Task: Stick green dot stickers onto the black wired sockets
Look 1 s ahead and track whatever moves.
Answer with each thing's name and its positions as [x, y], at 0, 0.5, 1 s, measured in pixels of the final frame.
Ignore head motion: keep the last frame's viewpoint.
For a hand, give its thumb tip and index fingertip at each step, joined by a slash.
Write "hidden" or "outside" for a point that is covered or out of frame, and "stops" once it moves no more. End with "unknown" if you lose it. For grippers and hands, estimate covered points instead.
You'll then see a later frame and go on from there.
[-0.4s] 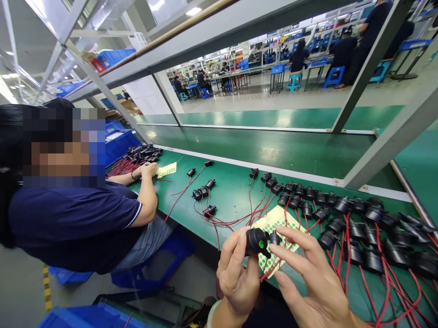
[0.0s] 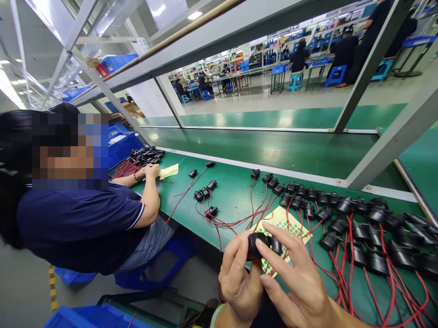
black socket with red wires: [259, 245] [258, 243] [272, 270]
left hand: [253, 254]/[248, 242] [256, 251]/[248, 233] [291, 312]/[266, 256]
right hand: [272, 269]/[257, 247] [271, 266]/[273, 232] [278, 269]/[276, 229]

